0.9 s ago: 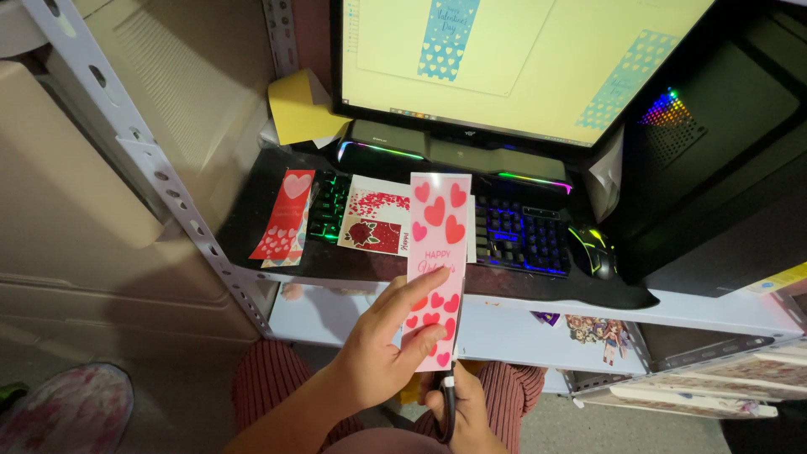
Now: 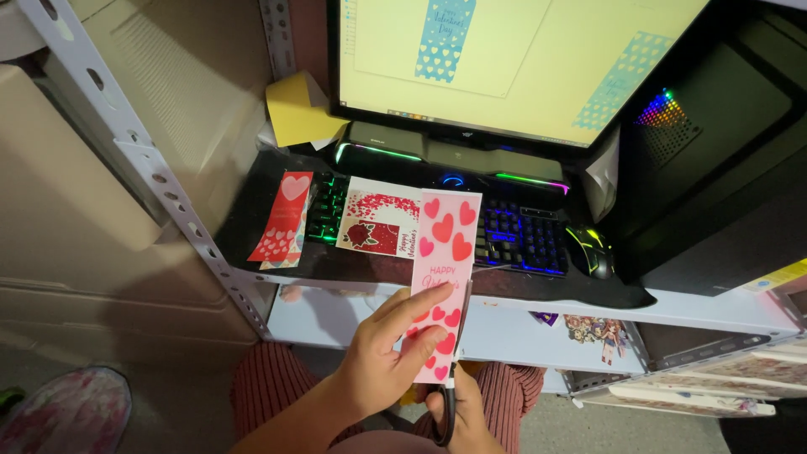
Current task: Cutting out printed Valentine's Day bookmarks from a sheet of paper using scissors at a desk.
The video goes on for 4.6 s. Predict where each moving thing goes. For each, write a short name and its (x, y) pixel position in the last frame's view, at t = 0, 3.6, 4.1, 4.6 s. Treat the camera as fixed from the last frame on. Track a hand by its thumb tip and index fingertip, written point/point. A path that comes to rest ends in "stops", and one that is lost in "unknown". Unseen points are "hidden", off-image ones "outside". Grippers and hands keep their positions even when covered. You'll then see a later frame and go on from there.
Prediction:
pink heart-patterned bookmark: (443, 284) (433, 347) stops
left hand: (437, 329)/(444, 289) (444, 344)/(454, 295) stops

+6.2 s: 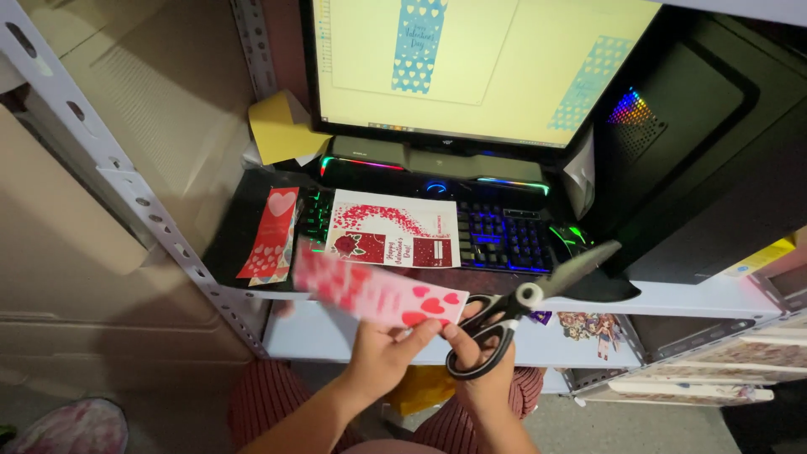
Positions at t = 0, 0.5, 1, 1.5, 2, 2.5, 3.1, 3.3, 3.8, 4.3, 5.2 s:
pink heart-patterned bookmark: (378, 294) (329, 272) (328, 285) (329, 288) (329, 288) (330, 288) (329, 288) (331, 287) (336, 288) (339, 291) (391, 235)
black-handled scissors: (521, 303) (434, 353) (433, 351) (434, 350) (432, 350) (432, 351) (430, 349) (431, 349) (432, 351) (447, 341) (465, 337)
left hand: (432, 326)/(436, 309) (415, 295)/(415, 273) (421, 301)/(415, 269) (421, 302)/(412, 266) (420, 301)/(413, 268) (421, 302)/(415, 270) (419, 301)/(413, 266) (420, 301)/(413, 267) (423, 306)/(420, 278) (425, 311)/(427, 289) (423, 303)/(419, 294)
right hand: (447, 328)/(461, 318) (429, 399)/(404, 379) (426, 387)/(404, 383) (425, 385)/(403, 381) (427, 385)/(402, 382) (426, 382)/(401, 379) (425, 384)/(402, 379) (423, 382)/(401, 378) (423, 385)/(407, 386) (434, 378)/(418, 377) (445, 376)/(432, 360)

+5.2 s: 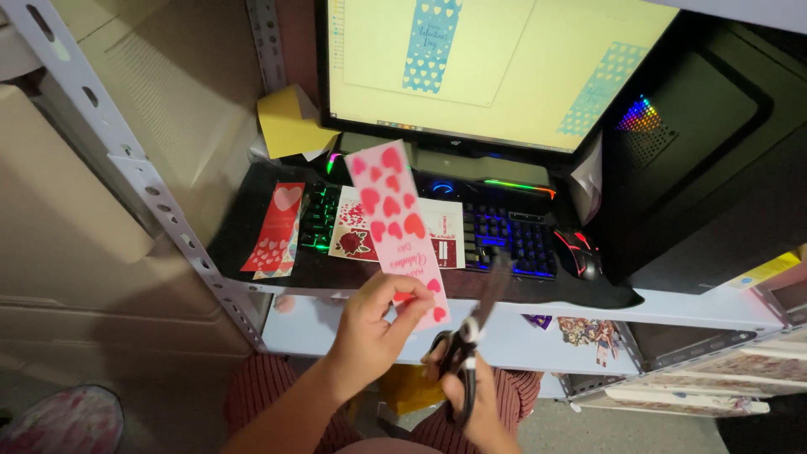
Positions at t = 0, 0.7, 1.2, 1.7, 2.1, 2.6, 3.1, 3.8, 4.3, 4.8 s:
pink heart-patterned bookmark: (398, 233) (416, 222) (412, 221) (412, 221) (410, 221) (423, 232) (429, 239) (443, 258) (437, 257) (436, 269)
black-handled scissors: (468, 338) (442, 361) (439, 362) (438, 361) (437, 360) (440, 358) (441, 355) (450, 361) (448, 363) (448, 370)
left hand: (428, 303)/(424, 293) (429, 312)/(433, 259) (427, 310)/(430, 257) (424, 310)/(428, 255) (426, 310)/(426, 256) (432, 320)/(435, 266) (435, 325)/(441, 272) (440, 335)/(455, 287) (444, 338)/(451, 286) (435, 321)/(443, 271)
right hand: (447, 377)/(434, 360) (439, 394)/(414, 389) (433, 396)/(416, 390) (431, 395)/(417, 390) (427, 394)/(418, 393) (432, 394)/(418, 392) (432, 390)/(419, 387) (440, 389)/(425, 382) (435, 390)/(425, 384) (436, 394)/(421, 390)

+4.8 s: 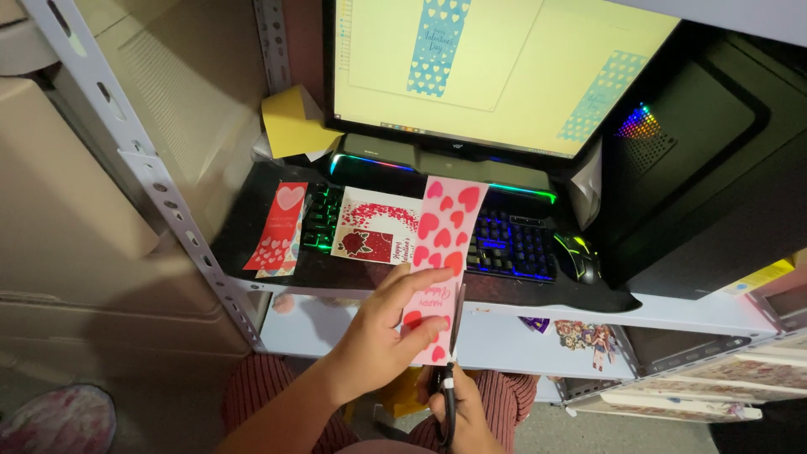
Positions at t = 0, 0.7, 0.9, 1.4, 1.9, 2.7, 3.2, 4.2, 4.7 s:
pink heart-patterned bookmark: (440, 269) (444, 275) (443, 275) (449, 289) (438, 293) (444, 313) (443, 311) (448, 322) (432, 329)
black-handled scissors: (449, 370) (449, 371) (450, 370) (454, 384) (448, 395) (460, 365) (459, 366) (445, 421) (449, 393)
left hand: (439, 320)/(447, 271) (444, 325)/(450, 276) (446, 325)/(450, 278) (449, 339)/(458, 292) (441, 322)/(447, 277) (445, 336)/(454, 289) (443, 334)/(451, 289) (445, 344)/(459, 299) (437, 321)/(446, 289)
right hand: (437, 393)/(422, 390) (436, 394)/(425, 385) (437, 394)/(421, 381) (441, 391)/(427, 366) (434, 394)/(418, 369) (427, 383)/(421, 355) (425, 379)/(420, 357) (427, 378)/(427, 351) (417, 386)/(416, 356)

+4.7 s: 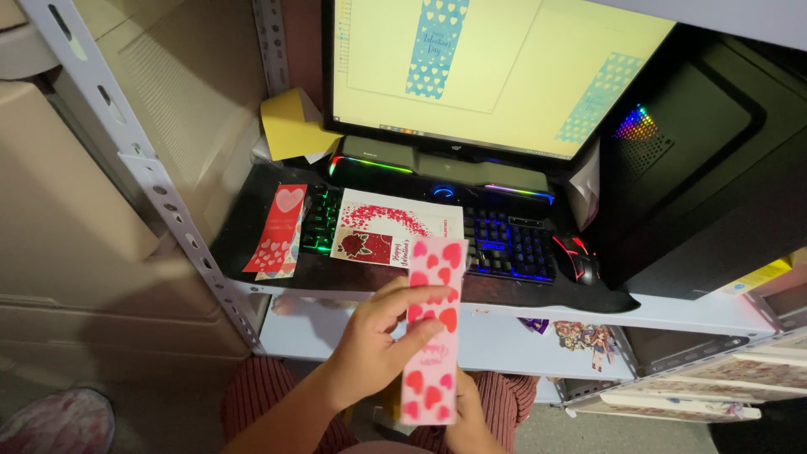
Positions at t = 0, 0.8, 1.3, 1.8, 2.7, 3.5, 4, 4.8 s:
pink heart-patterned bookmark: (432, 330) (430, 336) (429, 336) (433, 343) (431, 349) (431, 357) (424, 316) (295, 209)
black-handled scissors: (450, 395) (456, 353) (456, 352) (458, 359) (458, 347) (458, 347) (481, 326) (518, 301)
left hand: (437, 323)/(446, 291) (434, 327)/(440, 283) (433, 326)/(441, 280) (435, 333)/(447, 288) (430, 341)/(446, 295) (433, 348)/(449, 305) (428, 315)/(427, 262) (287, 204)/(296, 153)
right hand: (417, 388)/(416, 358) (422, 389)/(411, 359) (425, 390)/(417, 354) (426, 386)/(417, 351) (419, 383)/(417, 356) (424, 379)/(423, 356) (450, 356)/(442, 346) (476, 321)/(482, 317)

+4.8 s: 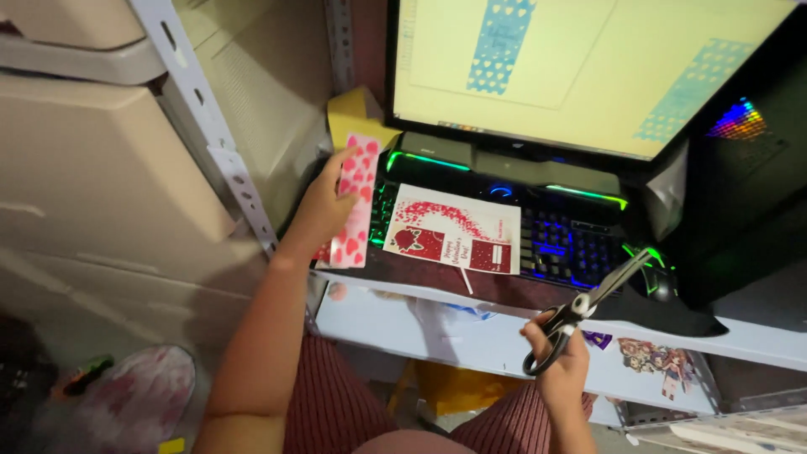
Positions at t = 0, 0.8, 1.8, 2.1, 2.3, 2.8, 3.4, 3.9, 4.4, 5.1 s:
pink heart-patterned bookmark: (354, 202) (338, 231) stops
black-handled scissors: (577, 311) (593, 287) (594, 310) (606, 325) (600, 320) (477, 367) (473, 362) stops
printed sheet with rose and heart bookmarks: (454, 230) (454, 230) (462, 246) (474, 262) (476, 260) (461, 204) (493, 216) (497, 212) (498, 211) (489, 211)
left hand: (347, 197)/(359, 148) (394, 223)/(378, 180) (409, 213)/(388, 178) (436, 240)/(433, 217) (458, 292)/(458, 245) (441, 276)/(430, 211) (452, 300)/(452, 233) (455, 306)/(450, 231) stops
right hand: (528, 327)/(536, 323) (546, 301)/(554, 300) (538, 317)/(546, 306) (529, 328)/(539, 325) (528, 328)/(538, 321) (463, 413)/(448, 373) (466, 412)/(456, 364) (467, 407)/(450, 374) (462, 393)/(451, 390) (459, 395)/(453, 399)

